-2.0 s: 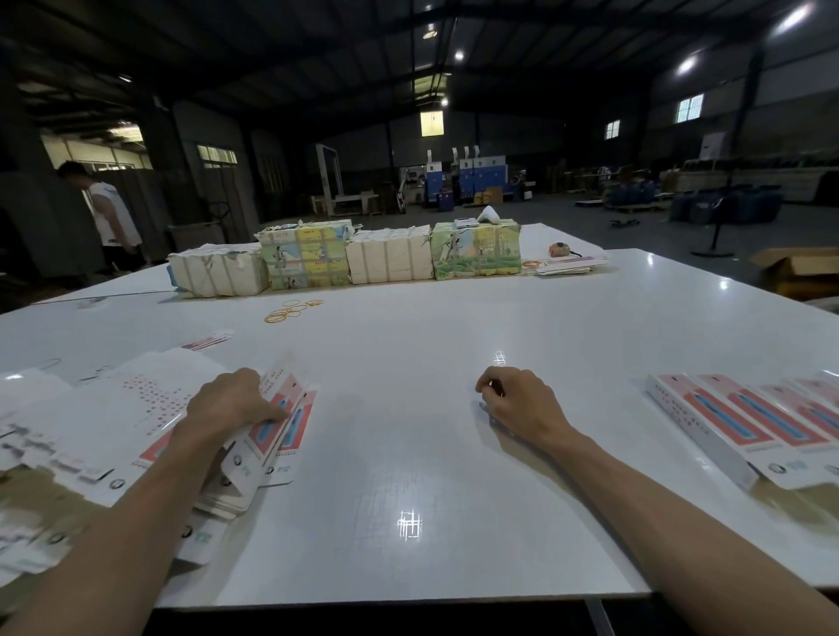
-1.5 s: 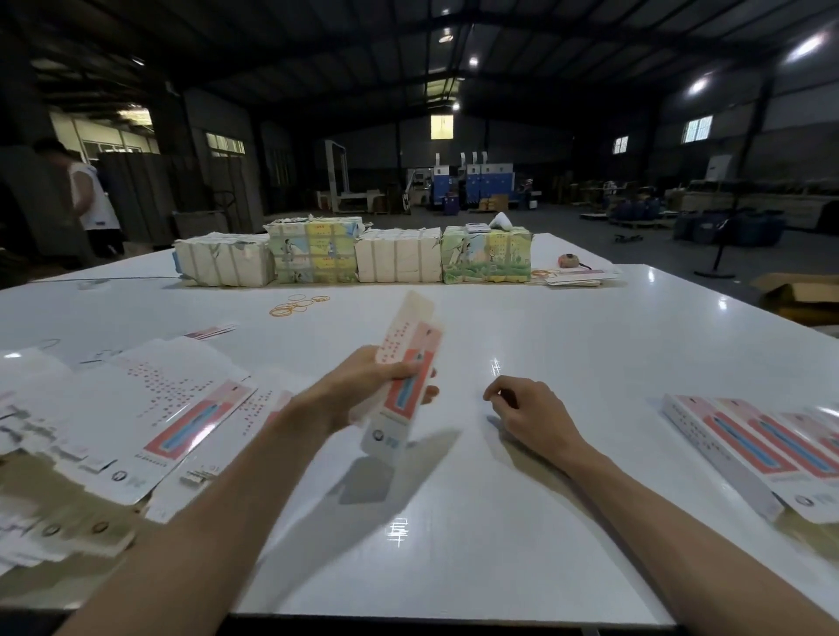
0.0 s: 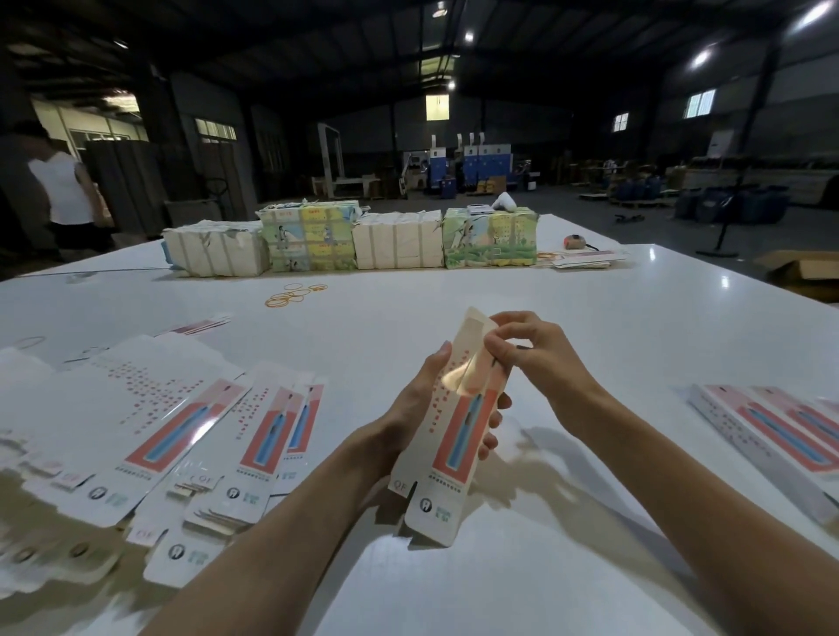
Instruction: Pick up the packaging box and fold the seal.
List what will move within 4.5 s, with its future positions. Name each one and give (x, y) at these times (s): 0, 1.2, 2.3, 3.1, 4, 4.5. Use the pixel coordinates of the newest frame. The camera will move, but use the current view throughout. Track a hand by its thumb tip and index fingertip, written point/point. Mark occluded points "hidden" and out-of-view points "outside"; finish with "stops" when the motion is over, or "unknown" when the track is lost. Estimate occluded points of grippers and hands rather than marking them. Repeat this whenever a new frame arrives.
white and pink toothbrush box: (456, 422) (453, 410) (453, 440) (455, 440) (459, 423) (500, 372)
left hand: (454, 345)/(501, 389) (467, 347)/(448, 314) (497, 418)/(476, 345) (500, 421)/(473, 334) (486, 388)/(443, 341) (475, 360)/(466, 348)
right hand: (486, 335)/(482, 346) (473, 346)/(474, 308) (500, 350)/(484, 343) (497, 344)/(480, 344) (473, 357)/(469, 335) (505, 408)/(512, 384)

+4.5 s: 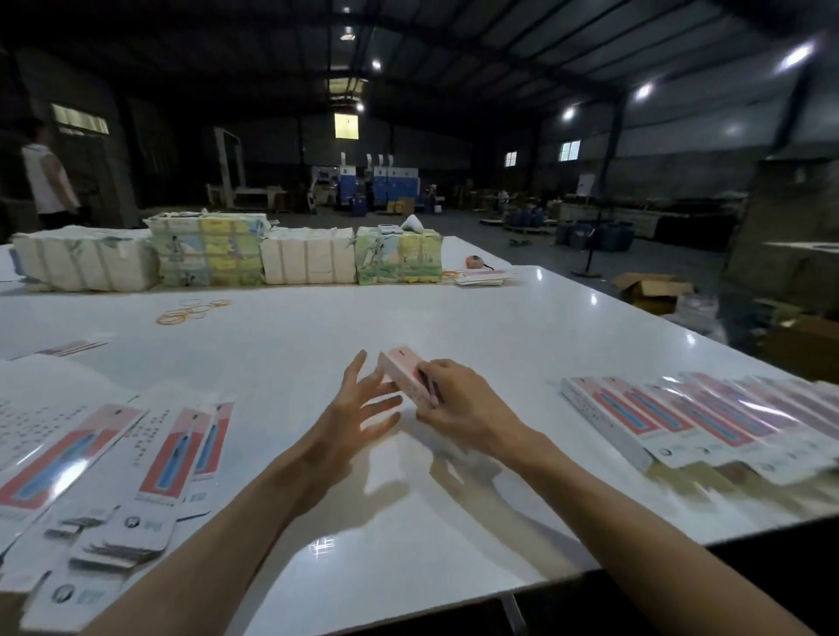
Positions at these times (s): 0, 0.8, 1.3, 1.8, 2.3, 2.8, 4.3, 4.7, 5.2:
white and pink toothbrush box: (410, 376) (565, 405) (605, 410) stops
white and pink toothbrush box: (160, 467) (160, 467) (160, 467) (150, 475) (233, 373) (386, 418) (378, 407) (374, 400) (383, 403)
left hand: (388, 366)/(380, 356) (402, 413)/(417, 406) (296, 403)/(284, 389) (198, 444)/(135, 414) (257, 363)/(248, 360) (408, 386)/(409, 397) (387, 353)/(411, 400) (360, 352)/(396, 371) (428, 392)/(382, 330)
right hand: (416, 408)/(421, 387) (492, 371)/(489, 364) (420, 392)/(409, 390) (421, 391)/(409, 394) (417, 389)/(404, 393) (409, 350)/(410, 325) (419, 339)/(410, 339) (395, 355)/(403, 324) (397, 351)/(403, 317)

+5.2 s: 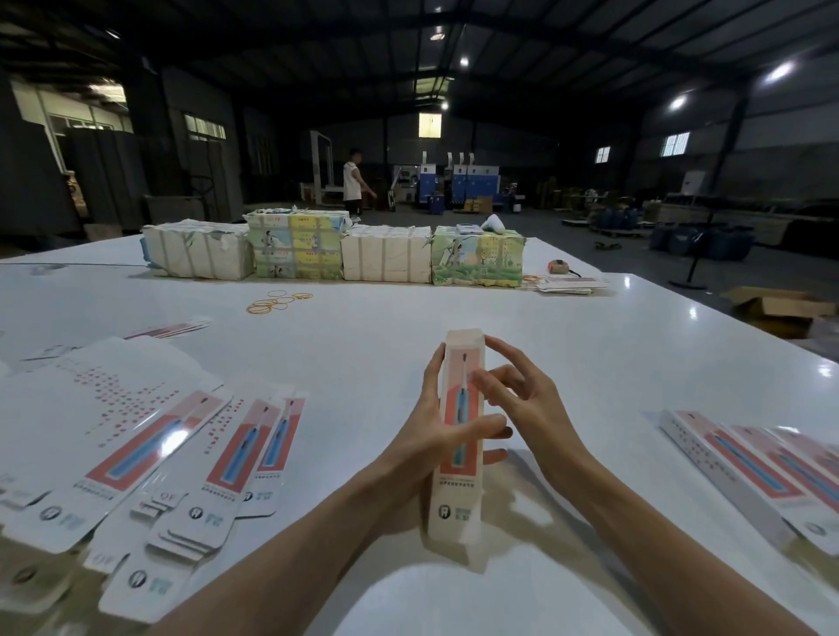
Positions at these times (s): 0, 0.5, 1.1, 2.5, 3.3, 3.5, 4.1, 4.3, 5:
white and pink toothbrush box: (459, 433) (447, 453) (455, 462) (448, 466) (448, 463) (454, 464) (460, 400) (550, 395) (728, 468)
left hand: (508, 420)/(460, 342) (495, 425)/(455, 357) (510, 447)/(474, 369) (506, 448)/(472, 355) (497, 442)/(464, 363) (502, 441)/(463, 364) (453, 364)/(438, 352) (481, 406)/(484, 394) (483, 445)/(507, 445)
right hand: (476, 369)/(485, 331) (468, 373)/(468, 357) (505, 366)/(487, 354) (509, 377)/(486, 372) (485, 376)/(475, 371) (485, 376)/(475, 372) (446, 431)/(461, 378) (548, 434)/(558, 392) (650, 435)/(654, 403)

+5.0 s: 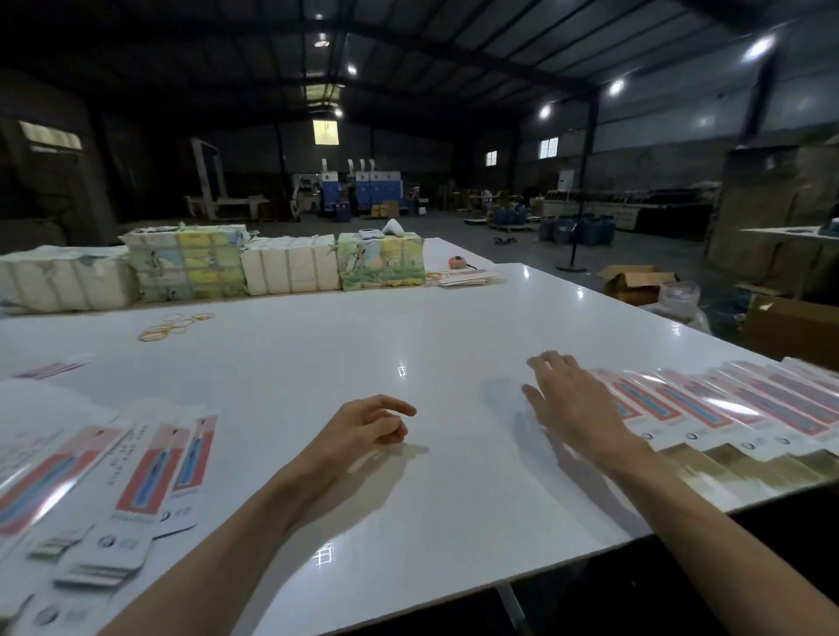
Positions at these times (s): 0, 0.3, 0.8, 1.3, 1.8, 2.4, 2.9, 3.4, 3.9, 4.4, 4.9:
white and pink toothbrush box: (26, 488) (26, 488) (26, 488) (26, 488) (26, 488) (33, 464) (65, 442) (354, 412) (351, 428) (355, 427) (348, 418)
left hand: (394, 422)/(414, 418) (372, 406)/(386, 397) (185, 467)/(130, 418) (211, 465)/(139, 429) (208, 469)/(162, 410) (150, 442)/(111, 416) (150, 388)/(132, 378) (356, 351)/(381, 366) (339, 356)/(380, 385) (345, 358)/(387, 392) (363, 350)/(388, 391)
right hand: (525, 389)/(527, 363) (411, 394)/(415, 402) (414, 401)/(410, 405) (416, 406)/(408, 411) (414, 407)/(409, 416) (414, 409)/(409, 417) (411, 412)/(409, 423) (412, 403)/(404, 410) (363, 357)/(359, 340) (370, 361)/(366, 361) (376, 341)/(366, 349)

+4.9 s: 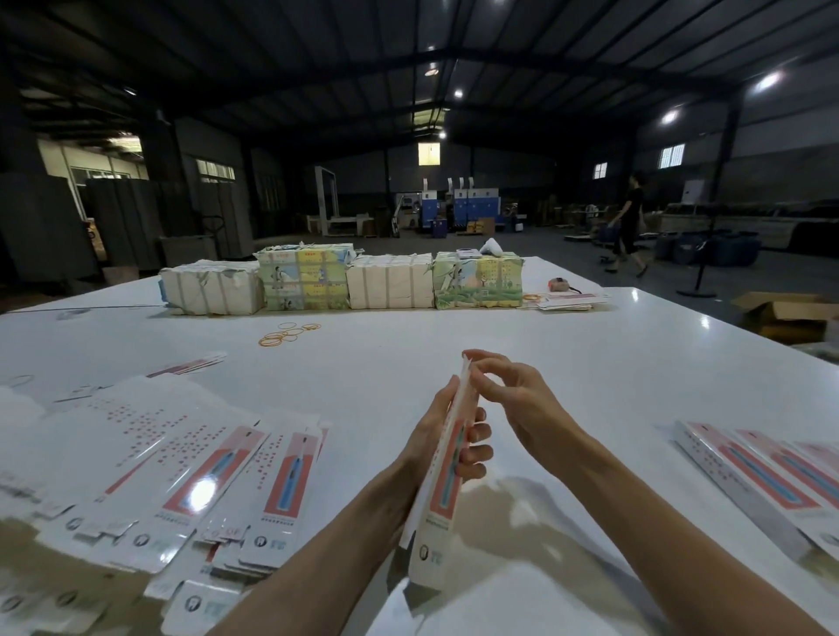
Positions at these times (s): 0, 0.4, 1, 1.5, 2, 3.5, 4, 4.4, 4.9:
white and pink toothbrush box: (443, 466) (444, 465) (464, 453) (453, 473) (450, 479) (453, 491) (445, 481) (437, 479) (447, 472)
left hand: (457, 380)/(479, 427) (425, 376)/(479, 408) (496, 406)/(449, 352) (492, 444)/(466, 386) (500, 452)/(475, 394) (503, 472)/(479, 387) (490, 447)/(462, 380) (484, 445)/(454, 378) (481, 424)/(443, 390)
right hand: (470, 372)/(459, 379) (461, 390)/(461, 369) (474, 377)/(476, 354) (474, 383)/(470, 383) (488, 387)/(479, 383) (491, 396)/(484, 398) (482, 389)/(471, 386) (473, 390)/(469, 385) (470, 399)/(476, 375)

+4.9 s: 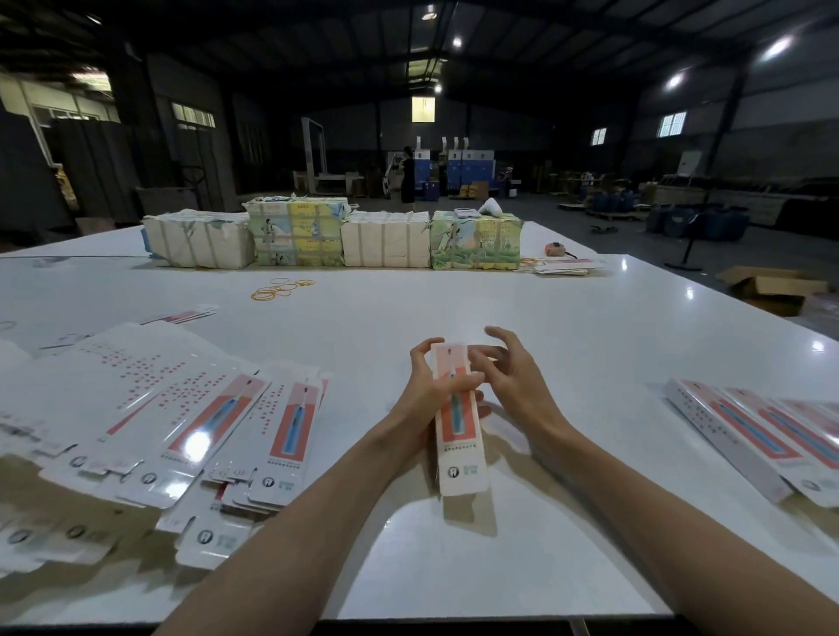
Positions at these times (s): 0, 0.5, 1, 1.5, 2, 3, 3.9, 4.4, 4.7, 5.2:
white and pink toothbrush box: (458, 417) (500, 367) (717, 419) (726, 438) stops
white and pink toothbrush box: (203, 426) (203, 426) (203, 426) (203, 426) (189, 430) (430, 391) (477, 424) (483, 423) (473, 418) (462, 414)
left hand: (485, 377)/(447, 344) (475, 347)/(474, 348) (503, 404)/(515, 392) (467, 377)/(479, 393) (249, 385)/(236, 366) (432, 326)/(438, 341) (466, 347)/(505, 384) (485, 346)/(521, 397) (480, 339)/(505, 392) (440, 334)/(490, 369)
right hand: (473, 353)/(479, 330) (499, 391)/(509, 374) (713, 427)/(721, 403) (494, 382)/(493, 385) (496, 395)/(484, 399) (496, 390)/(482, 394) (492, 341)/(488, 349) (503, 337)/(489, 353) (502, 330)/(486, 332) (478, 359)/(484, 330)

